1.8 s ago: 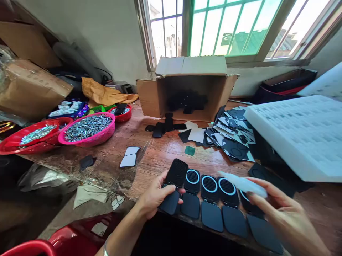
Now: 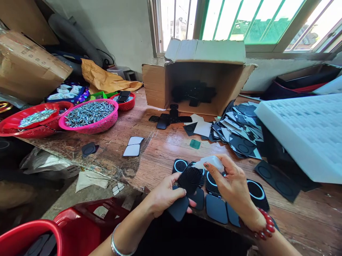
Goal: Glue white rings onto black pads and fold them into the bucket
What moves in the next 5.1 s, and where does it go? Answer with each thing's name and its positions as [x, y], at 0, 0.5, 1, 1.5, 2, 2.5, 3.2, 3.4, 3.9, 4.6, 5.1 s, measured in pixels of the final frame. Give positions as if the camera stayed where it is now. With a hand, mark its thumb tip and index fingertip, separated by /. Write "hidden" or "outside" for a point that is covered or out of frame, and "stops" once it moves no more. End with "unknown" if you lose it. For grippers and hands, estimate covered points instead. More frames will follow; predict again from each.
black hinged pad: [184, 193] [182, 186] [183, 194] [176, 189] [150, 167] stops
black hinged pad: [163, 122] [163, 122] [163, 122] [163, 122] [163, 122] [165, 119] [178, 138] [193, 146] [199, 148] [185, 174] [186, 183]
white glue bottle: [211, 164] [212, 171] [201, 166] [200, 156] [204, 155] [205, 158] [222, 159] [223, 157] [232, 156] [224, 160] [210, 162]
left hand: [190, 195]/[193, 182] [189, 188]/[188, 178] [190, 192]/[191, 180] [181, 181]/[184, 176] [148, 162]/[150, 153] [167, 123]/[163, 119] [175, 135]/[173, 135] [174, 136]/[181, 133] [191, 151]/[197, 144] [187, 175]/[189, 165] [188, 183]/[189, 171]
right hand: [207, 163]/[207, 165] [209, 171]/[208, 173] [198, 166]/[198, 168] [198, 153]/[198, 156] [208, 150]/[206, 153] [207, 153]/[205, 155] [225, 155]/[223, 158] [227, 153]/[226, 155] [236, 152]/[236, 153] [226, 157]/[224, 155] [207, 160]/[209, 159]

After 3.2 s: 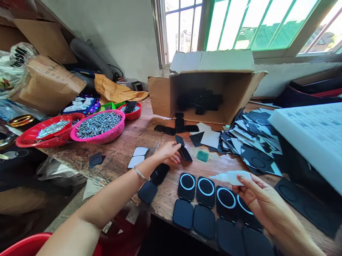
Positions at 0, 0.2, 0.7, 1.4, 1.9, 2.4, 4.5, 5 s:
black hinged pad: [183, 149] [201, 158] [207, 161] [192, 194] [192, 205] [194, 210] [145, 167] [142, 174]
white glue bottle: [234, 177] [236, 175] [246, 174] [237, 181] [221, 182] [224, 182] [257, 189] [252, 187]
left hand: [181, 146]/[179, 145] [180, 147]/[187, 144] [198, 163]/[205, 156] [194, 195]/[195, 182] [195, 205]/[196, 188] [198, 209]/[200, 194] [142, 163]/[143, 161] [149, 147]/[149, 149]
right hand: [238, 174]/[235, 175] [240, 172]/[239, 172] [251, 171]/[250, 171] [239, 178]/[237, 174] [216, 180]/[218, 178] [217, 179]/[221, 179] [258, 184]/[258, 182] [251, 184]/[251, 182]

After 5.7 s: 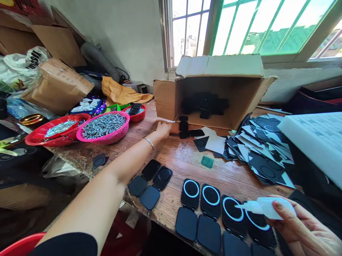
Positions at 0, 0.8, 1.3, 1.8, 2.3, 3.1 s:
black hinged pad: [172, 133] [182, 179] [210, 248] [211, 246] [211, 248] [208, 245]
white glue bottle: [269, 207] [276, 211] [250, 211] [241, 214] [252, 210] [241, 221]
left hand: [174, 131]/[173, 126] [188, 170]/[190, 174] [220, 244]/[223, 229] [223, 247]/[223, 228] [222, 250]/[223, 230] [221, 249]/[222, 230]
right hand: [272, 205]/[267, 198] [282, 208]/[274, 200] [250, 210]/[251, 204] [239, 213]/[242, 206] [250, 208]/[251, 206] [238, 220]/[240, 217]

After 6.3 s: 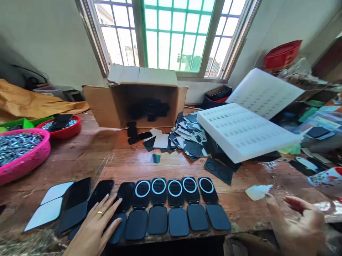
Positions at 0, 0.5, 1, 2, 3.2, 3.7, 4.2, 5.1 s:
white ring: hidden hidden [205, 117] [123, 192] [126, 192] stops
left hand: [113, 218]/[121, 198] [72, 212]/[83, 191] [83, 214]/[86, 199] [119, 232]/[120, 210] [118, 219]/[121, 205] [91, 217]/[93, 207] [94, 219]/[97, 204] [98, 222]/[99, 204]
right hand: [264, 194]/[280, 196] [212, 114]/[212, 120] [203, 110]/[199, 122] [128, 196]/[127, 202] [167, 142]/[165, 144] [207, 119]/[211, 118] unknown

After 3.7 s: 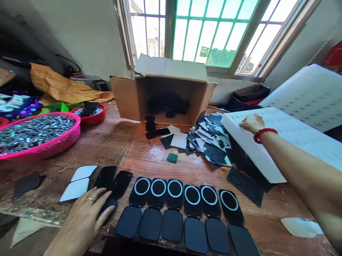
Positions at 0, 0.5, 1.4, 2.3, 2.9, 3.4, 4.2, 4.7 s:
white ring: hidden hidden hidden hidden hidden [242, 118] [106, 174] [107, 176]
left hand: [111, 205]/[113, 194] [113, 206]/[116, 193] [116, 211]/[118, 193] [114, 209]/[118, 194] [99, 190]/[105, 185] unknown

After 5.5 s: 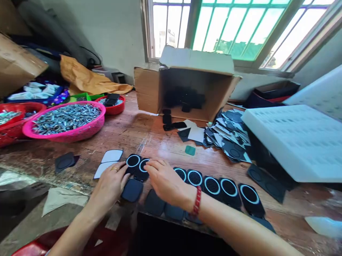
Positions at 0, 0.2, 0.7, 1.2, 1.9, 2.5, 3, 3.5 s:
black sticker sheet: [267, 183] [267, 183] [267, 183] [262, 183] [239, 189] [195, 211] [193, 213] [210, 221]
black rounded sticker: hidden hidden hidden hidden hidden [190, 191] [190, 204] hidden
left hand: [129, 172]/[130, 166] [133, 171]/[131, 165] [107, 170]/[101, 167] unknown
right hand: [150, 176]/[145, 172] [205, 198]/[204, 204] unknown

